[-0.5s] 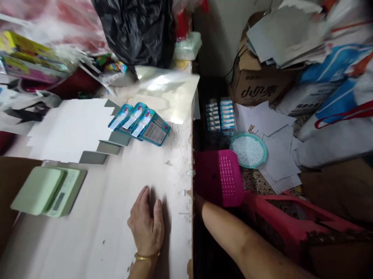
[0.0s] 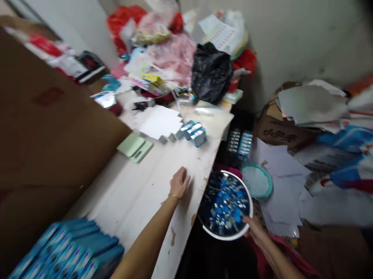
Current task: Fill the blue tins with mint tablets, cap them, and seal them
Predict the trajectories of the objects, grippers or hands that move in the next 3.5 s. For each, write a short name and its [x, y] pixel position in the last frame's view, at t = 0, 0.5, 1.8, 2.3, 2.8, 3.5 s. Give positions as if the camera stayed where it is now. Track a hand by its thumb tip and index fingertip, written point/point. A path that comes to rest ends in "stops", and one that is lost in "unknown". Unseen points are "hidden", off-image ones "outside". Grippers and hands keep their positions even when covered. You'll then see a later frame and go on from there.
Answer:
metal bowl of blue caps: [226, 205] [210, 233] [138, 210] stops
handful of blue caps: hidden hidden [76, 243] outside outside outside
left hand: [188, 179]/[185, 171] outside outside outside outside outside
right hand: [241, 219]/[243, 222] [224, 247]/[225, 243] [69, 259]/[72, 247] outside outside [7, 269]/[4, 269]

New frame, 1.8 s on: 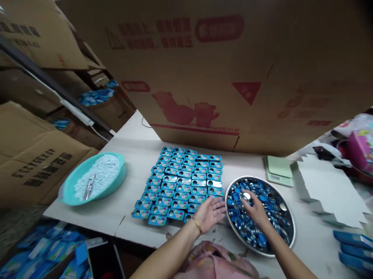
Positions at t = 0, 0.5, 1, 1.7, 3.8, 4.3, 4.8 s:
handful of blue caps: [248, 198] [187, 203] [174, 197] [178, 185] [180, 178] [188, 185] [191, 182]
round blue cap: hidden hidden [211, 186] [211, 153] [211, 159] stops
round blue cap: hidden hidden hidden hidden hidden [191, 175] [209, 168]
left hand: [213, 196]/[222, 200] [188, 191]/[195, 193] [173, 186]/[178, 188] [177, 177]/[181, 177] [182, 169]/[185, 171] [190, 172]/[193, 176] [191, 173]/[195, 175]
right hand: [242, 200]/[241, 193] [186, 208]/[182, 199] [206, 187]/[206, 185] [210, 156]/[209, 155] [212, 165]/[214, 160] [186, 177]/[187, 176] [206, 169]/[204, 168]

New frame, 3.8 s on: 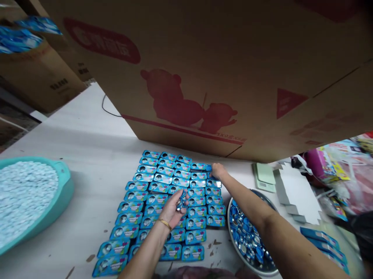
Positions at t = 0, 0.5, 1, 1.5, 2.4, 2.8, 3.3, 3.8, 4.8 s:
handful of blue caps: [181, 202] [191, 211] [195, 206] [189, 203] [188, 211] [193, 217] [187, 220] [190, 224] [188, 232]
round blue cap: hidden [196, 197] [213, 184] [210, 174] stops
round blue cap: hidden hidden hidden hidden hidden [197, 204] [209, 191] [209, 190] [211, 193]
left hand: [184, 190]/[186, 191] [195, 194]/[195, 196] [196, 194]/[199, 195] [190, 195]/[191, 194] [190, 203]/[193, 198] [196, 206]/[197, 201] [190, 211]/[193, 206] [193, 217]/[197, 209] [191, 224]/[194, 216]
right hand: [212, 177]/[213, 169] [189, 201]/[189, 197] [210, 184]/[206, 183] [211, 183]/[210, 174] [210, 191]/[208, 182] [197, 206]/[194, 202] [213, 200]/[212, 194] [212, 199]/[211, 189] [214, 208]/[213, 197]

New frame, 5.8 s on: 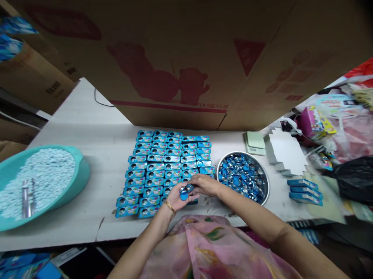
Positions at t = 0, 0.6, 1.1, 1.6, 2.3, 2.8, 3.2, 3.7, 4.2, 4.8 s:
handful of blue caps: [185, 193] [178, 188] [177, 188] [165, 180] [162, 170] [167, 169] [166, 170] [161, 175] [162, 171] [166, 166]
round blue cap: [189, 188] [202, 174] [200, 169] hidden hidden hidden hidden hidden hidden hidden
round blue cap: hidden hidden [182, 183] [195, 142] [183, 135] [184, 138] stops
round blue cap: hidden hidden hidden hidden hidden [169, 162] [184, 145] stops
left hand: [188, 184]/[191, 181] [180, 181]/[183, 176] [178, 181]/[182, 175] [166, 173]/[169, 167] [162, 163]/[167, 158] [168, 161]/[170, 157] [167, 161]/[172, 156] [162, 165]/[167, 160] [164, 162]/[168, 157] [167, 160]/[171, 155]
right hand: [191, 191]/[186, 186] [203, 177]/[204, 176] [189, 180]/[185, 176] [193, 143]/[191, 143] [184, 139]/[183, 135] [171, 167]/[168, 164] [186, 145]/[183, 145] [186, 146]/[185, 142] [186, 147]/[184, 142] [171, 168]/[171, 168]

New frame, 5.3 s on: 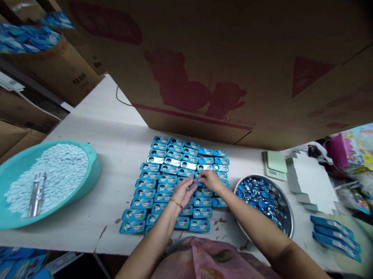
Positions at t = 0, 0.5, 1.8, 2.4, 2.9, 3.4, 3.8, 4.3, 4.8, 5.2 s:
handful of blue caps: hidden hidden hidden hidden hidden [254, 209] [253, 212] [220, 218] [194, 218] [178, 224]
round blue cap: [197, 177] [200, 162] [199, 169] hidden hidden hidden hidden hidden hidden hidden
round blue cap: hidden [183, 183] [183, 193] [192, 183] [199, 175] hidden hidden hidden hidden hidden
round blue cap: hidden hidden hidden hidden hidden hidden hidden hidden [211, 198] [199, 186]
left hand: [192, 179]/[192, 177] [181, 177]/[184, 176] [173, 181]/[186, 180] [173, 195]/[175, 191] [182, 183]/[182, 181] [202, 200]/[202, 196] [221, 214]/[220, 211] [220, 204]/[227, 207] [195, 211]/[199, 207] [177, 216]/[180, 211]
right hand: [199, 178]/[198, 177] [200, 168]/[201, 158] [185, 197]/[182, 193] unknown

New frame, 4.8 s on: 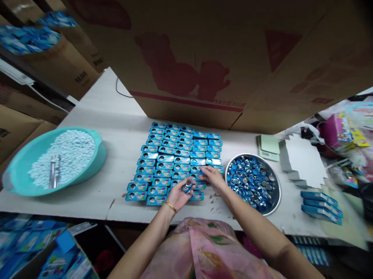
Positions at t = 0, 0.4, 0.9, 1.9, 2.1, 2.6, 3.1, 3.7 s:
handful of blue caps: [187, 186] [173, 190] [172, 185] [170, 189] [174, 189] [169, 193] [169, 193] [165, 199]
round blue cap: [203, 170] [193, 163] [192, 162] hidden hidden hidden hidden hidden
round blue cap: hidden hidden hidden hidden [178, 180] [193, 179] [191, 176] [191, 186]
left hand: [188, 180]/[191, 178] [172, 183]/[175, 180] [172, 180]/[175, 177] [170, 185]/[174, 179] [175, 185]/[178, 178] [172, 187]/[174, 185] [171, 190]/[173, 183] [169, 193]/[171, 190]
right hand: [202, 168]/[199, 168] [195, 169]/[195, 163] [193, 169]/[193, 162] [191, 177]/[191, 169] [179, 183]/[178, 179] [195, 184]/[193, 182] [189, 185]/[190, 178] [192, 194]/[190, 193]

